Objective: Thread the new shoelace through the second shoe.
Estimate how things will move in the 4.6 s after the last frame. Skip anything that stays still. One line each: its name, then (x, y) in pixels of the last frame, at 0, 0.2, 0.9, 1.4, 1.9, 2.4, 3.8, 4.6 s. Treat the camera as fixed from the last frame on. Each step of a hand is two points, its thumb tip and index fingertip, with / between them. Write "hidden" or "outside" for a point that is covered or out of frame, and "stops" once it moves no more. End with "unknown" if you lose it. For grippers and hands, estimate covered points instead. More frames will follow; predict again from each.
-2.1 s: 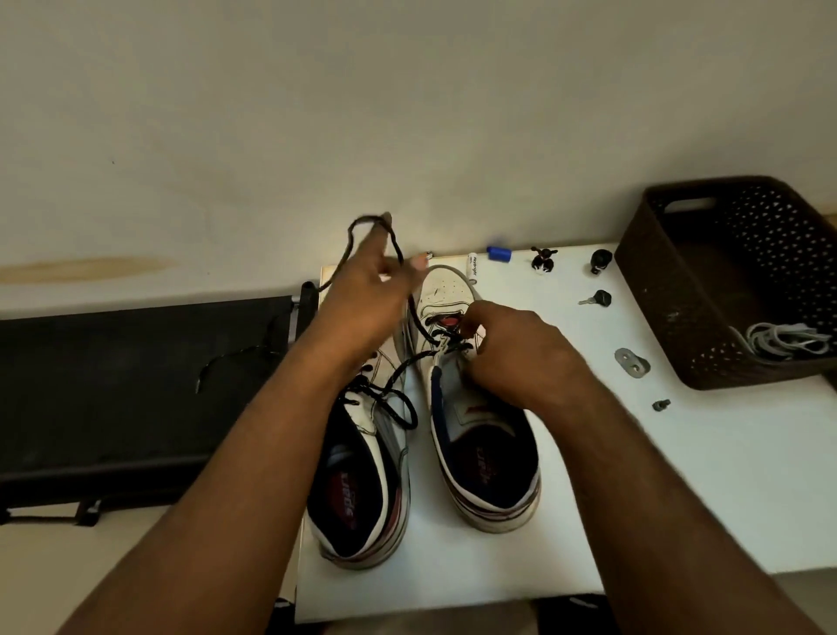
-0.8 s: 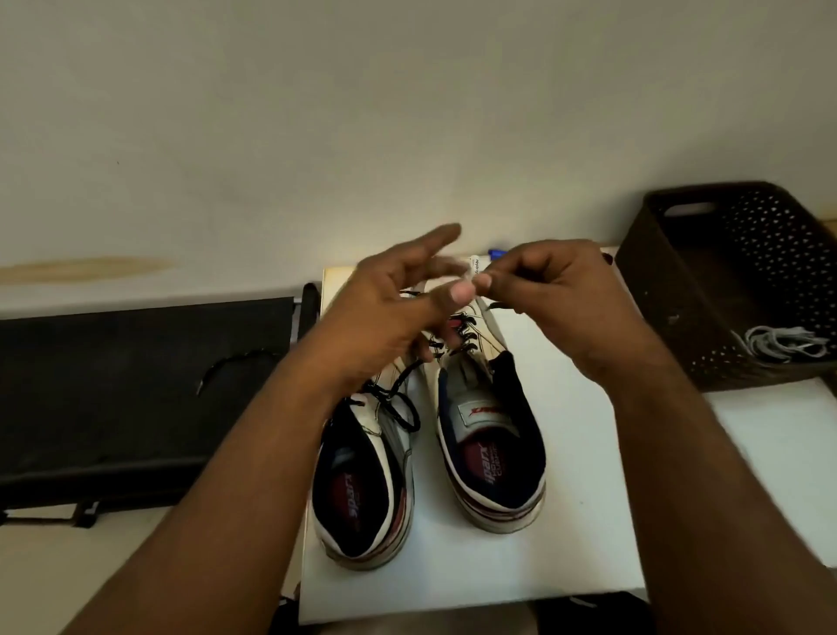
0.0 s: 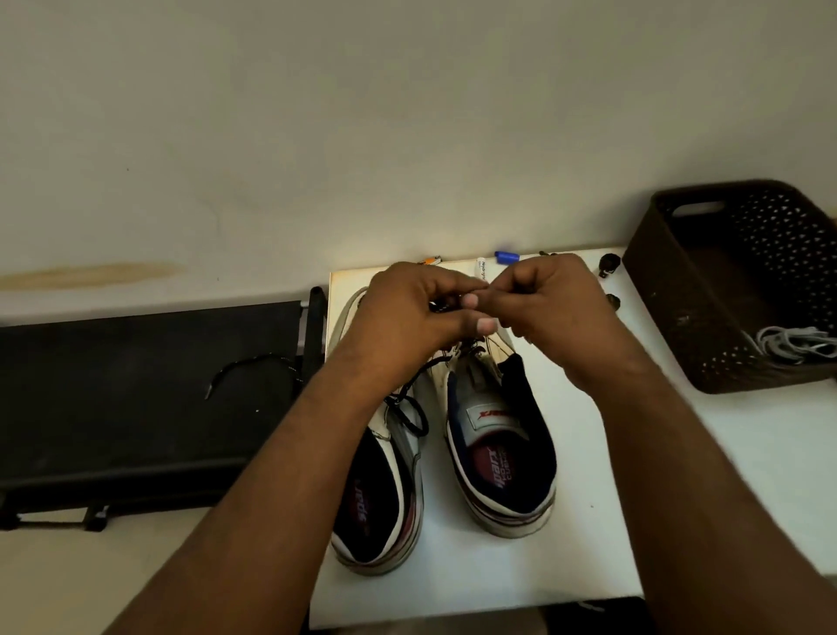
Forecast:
black shoelace: (463, 314) (455, 331) (479, 341) (483, 342) (477, 344) (532, 340) (543, 320) (511, 346)
left hand: (494, 330)/(503, 294) (454, 309)/(454, 309) (473, 354)/(481, 353) (471, 355)/(483, 357) (480, 360)/(487, 339) (484, 354)/(491, 335) (461, 345)/(448, 266) (444, 335)/(436, 337)
right hand: (465, 294)/(480, 310) (501, 295)/(500, 285) (507, 360)/(497, 355) (505, 357)/(496, 351) (506, 364)/(495, 359) (598, 250)/(606, 249) (601, 290)/(600, 279) (533, 346)/(535, 353)

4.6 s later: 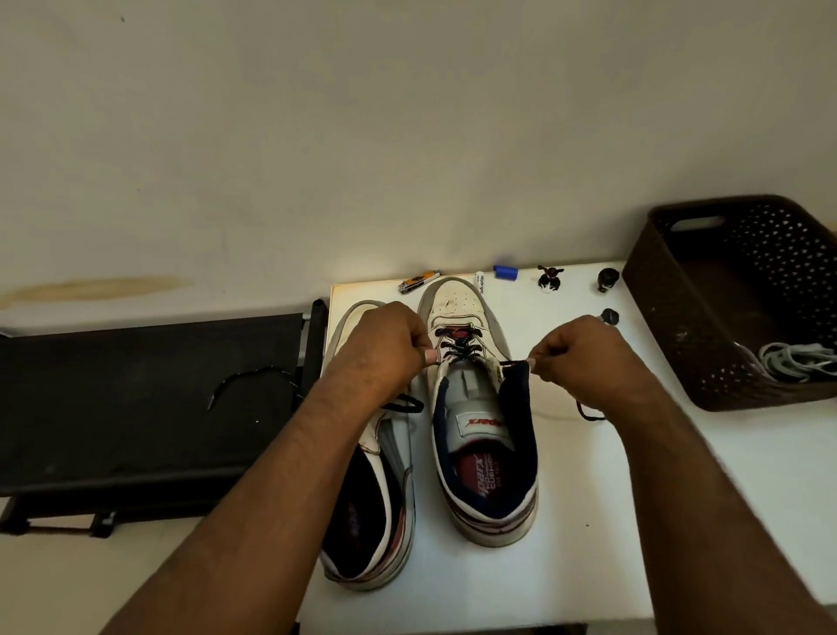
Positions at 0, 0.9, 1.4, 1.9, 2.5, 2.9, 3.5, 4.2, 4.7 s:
black shoelace: (504, 361) (462, 338) (456, 350) (450, 348) (449, 344) (435, 351) (439, 336) (374, 339) (427, 357)
left hand: (437, 350)/(430, 352) (454, 291)/(448, 305) (440, 370)/(431, 376) (428, 356)/(433, 361) (411, 368)/(437, 357) (406, 357)/(419, 329) (436, 352)/(444, 319) (277, 255)/(283, 255) (431, 363)/(436, 356)
right hand: (526, 361)/(528, 368) (468, 310)/(451, 294) (462, 355)/(460, 354) (453, 357)/(448, 354) (439, 363)/(431, 329) (446, 364)/(432, 342) (447, 362)/(431, 349) stops

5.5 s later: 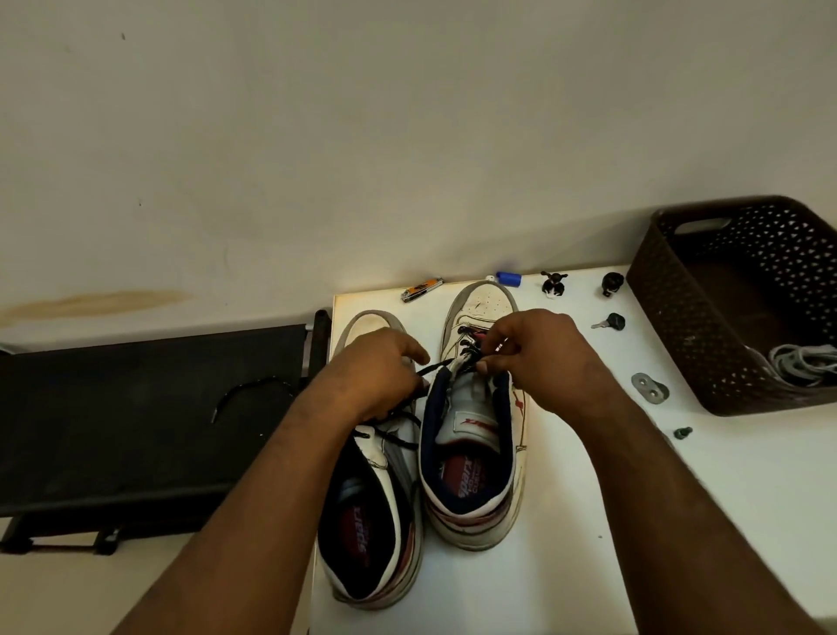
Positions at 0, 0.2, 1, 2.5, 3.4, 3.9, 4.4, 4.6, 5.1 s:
white sneaker with navy lining: (473, 418) (473, 418) (469, 416) (461, 411) (472, 403) (471, 403) (471, 402) (469, 401) (465, 398)
black shoelace: (445, 363) (446, 359) (450, 297) (471, 335) (463, 336) (466, 342) (463, 340) (537, 297) (509, 318)
left hand: (423, 376)/(434, 358) (410, 363)/(409, 368) (429, 286)/(433, 258) (463, 344)/(474, 339) (467, 346)/(465, 349) (474, 359)/(465, 342) (441, 356)/(442, 274) (438, 357)/(437, 270) (433, 349)/(427, 283)
right hand: (475, 364)/(477, 347) (479, 363)/(479, 349) (453, 320)/(447, 322) (484, 370)/(469, 347) (488, 350)/(485, 337) (505, 354)/(491, 344) (507, 360)/(487, 359) (671, 205)/(668, 206) (553, 297)/(539, 295)

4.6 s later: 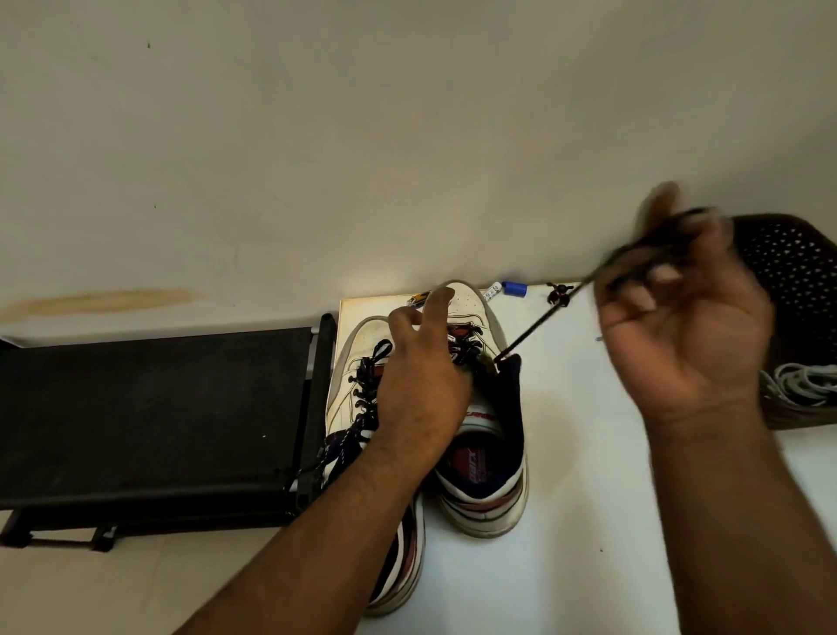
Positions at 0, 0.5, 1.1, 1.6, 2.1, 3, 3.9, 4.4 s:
white sneaker with navy lining: (477, 414) (473, 410) (474, 409) (474, 409) (473, 409) (471, 409) (482, 441) (485, 443)
black shoelace: (549, 314) (518, 332) (462, 351) (507, 361) (457, 349) (448, 348) (396, 373) (433, 364)
left hand: (447, 368)/(449, 282) (442, 360)/(438, 294) (421, 364)/(433, 357) (473, 339)/(453, 361) (443, 367)/(432, 366) (420, 361)/(437, 357) (291, 288)/(308, 302) (404, 340)/(416, 340)
right hand: (685, 230)/(683, 231) (563, 312)/(549, 310) (515, 358)/(503, 357) (521, 326)/(517, 302) (471, 355)/(459, 343) (447, 366)/(438, 342) (458, 398)/(450, 375) (460, 395)/(452, 375)

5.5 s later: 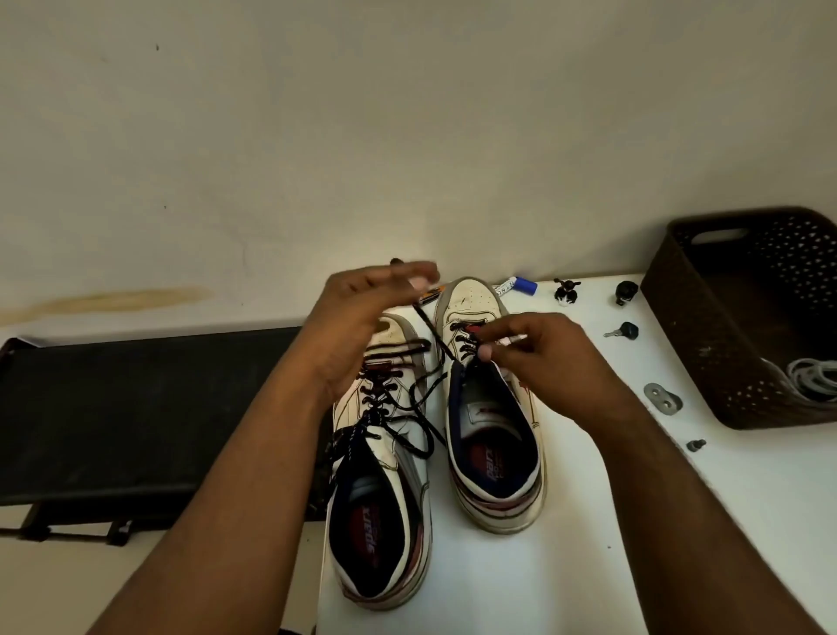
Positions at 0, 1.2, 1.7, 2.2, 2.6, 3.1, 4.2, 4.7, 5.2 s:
white sneaker with navy lining: (488, 407) (502, 417) (501, 415) (504, 414) (504, 417) (508, 418) (504, 420) (548, 437) (548, 437)
black shoelace: (434, 330) (496, 342) (495, 351) (498, 356) (498, 355) (563, 385) (492, 363) (503, 357) (586, 337)
left hand: (426, 283)/(437, 270) (483, 346)/(495, 292) (496, 356)/(502, 349) (501, 366)/(504, 358) (508, 361)/(504, 359) (493, 363)/(499, 352) (451, 370)/(460, 362) (443, 323)/(444, 334) (591, 389)/(594, 385)
right hand: (484, 348)/(471, 329) (508, 327)/(507, 323) (509, 375)/(502, 355) (519, 377)/(517, 352) (532, 357)/(515, 359) (595, 337)/(588, 321) (529, 371)/(518, 375) (564, 362)/(585, 396) (627, 276)/(602, 274)

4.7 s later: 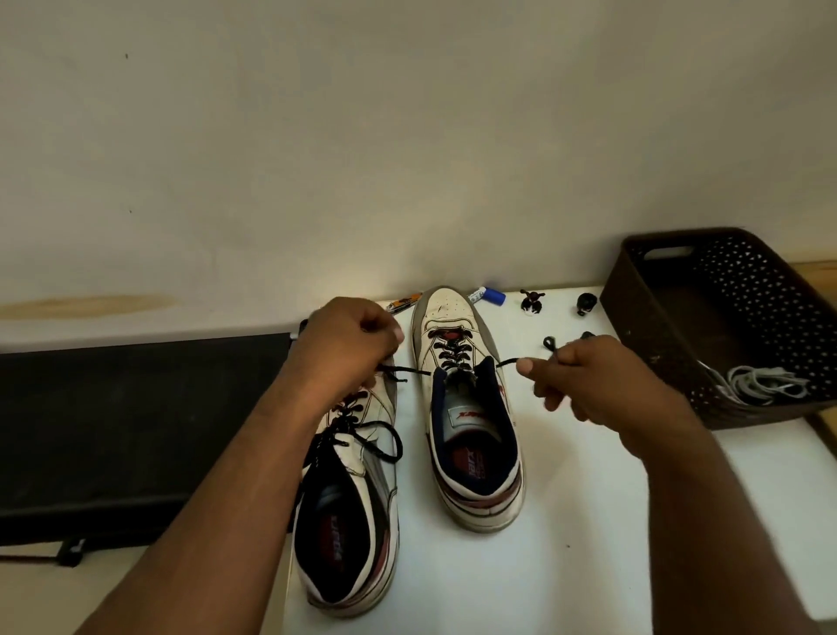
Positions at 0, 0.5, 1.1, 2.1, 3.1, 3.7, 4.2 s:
white sneaker with navy lining: (466, 411) (466, 411) (466, 411) (499, 450) (489, 450) (480, 436) (481, 431)
black shoelace: (458, 357) (529, 338) (480, 340) (467, 375) (475, 368) (460, 367) (398, 368)
left hand: (401, 325)/(402, 336) (531, 385)/(537, 382) (455, 346)/(452, 348) (465, 401)/(467, 396) (446, 400)/(463, 389) (432, 378)/(448, 378) (312, 317)/(316, 313)
right hand: (514, 362)/(534, 394) (566, 281)/(542, 279) (510, 327)/(505, 324) (477, 393)/(465, 382) (466, 391)/(457, 386) (456, 386)/(446, 379) (480, 393)/(468, 370)

